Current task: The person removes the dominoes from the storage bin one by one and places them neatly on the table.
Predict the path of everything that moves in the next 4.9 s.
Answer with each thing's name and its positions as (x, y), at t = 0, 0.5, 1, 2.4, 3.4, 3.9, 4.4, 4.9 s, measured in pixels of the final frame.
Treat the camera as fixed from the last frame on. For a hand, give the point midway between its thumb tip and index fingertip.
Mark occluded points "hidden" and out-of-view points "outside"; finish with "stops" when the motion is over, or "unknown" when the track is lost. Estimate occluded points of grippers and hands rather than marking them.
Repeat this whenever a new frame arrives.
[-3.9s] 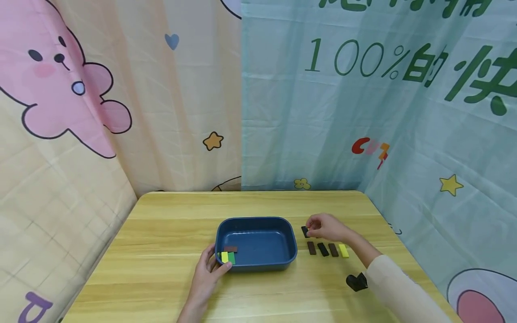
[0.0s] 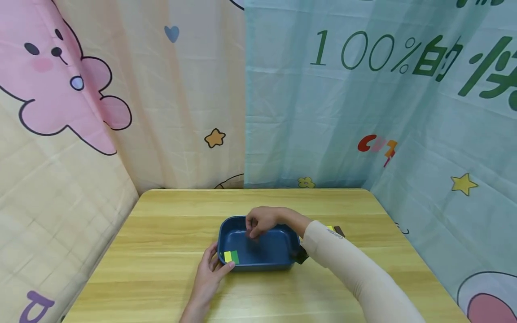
brown domino: (251, 230) (270, 225) (280, 222) (321, 265) stops
right hand: (248, 237) (266, 224) (277, 220) (319, 265) (321, 259) (301, 243) (276, 234) (252, 231)

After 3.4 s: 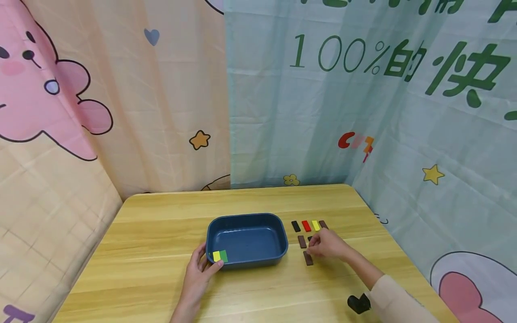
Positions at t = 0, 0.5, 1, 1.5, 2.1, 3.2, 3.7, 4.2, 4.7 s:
green domino: (224, 256) (224, 256) (224, 256) (224, 256) (224, 256) (224, 255) (223, 250) (235, 234) (251, 233)
right hand: (307, 253) (288, 238) (264, 231) (240, 230) (218, 245) (220, 256) (218, 249) (226, 234) (246, 230)

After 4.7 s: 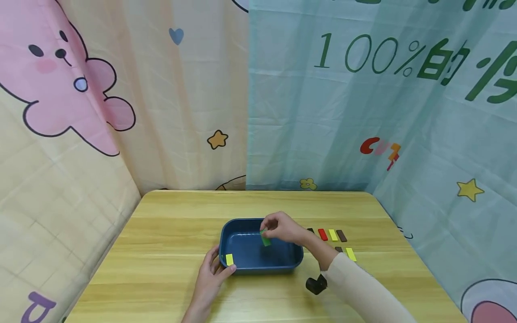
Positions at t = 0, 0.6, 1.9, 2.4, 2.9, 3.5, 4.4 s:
green domino: (265, 239) (286, 245) (335, 268) (337, 273) stops
right hand: (260, 235) (280, 240) (331, 263) (333, 268) (333, 269) (330, 261) (291, 238)

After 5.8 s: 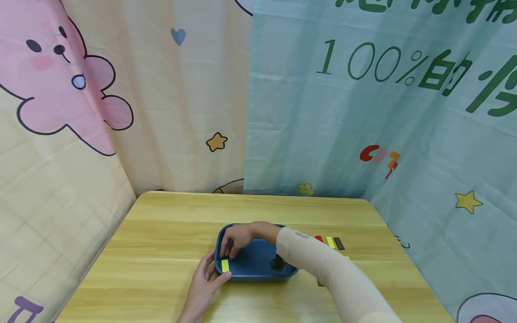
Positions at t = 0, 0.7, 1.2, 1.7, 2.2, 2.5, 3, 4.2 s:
yellow domino: (225, 266) (227, 263) (242, 248) (268, 247) (281, 245) (296, 245) (322, 250) hidden
right hand: (223, 259) (229, 261) (238, 248) (264, 245) (275, 241) (291, 240) (318, 244) unknown

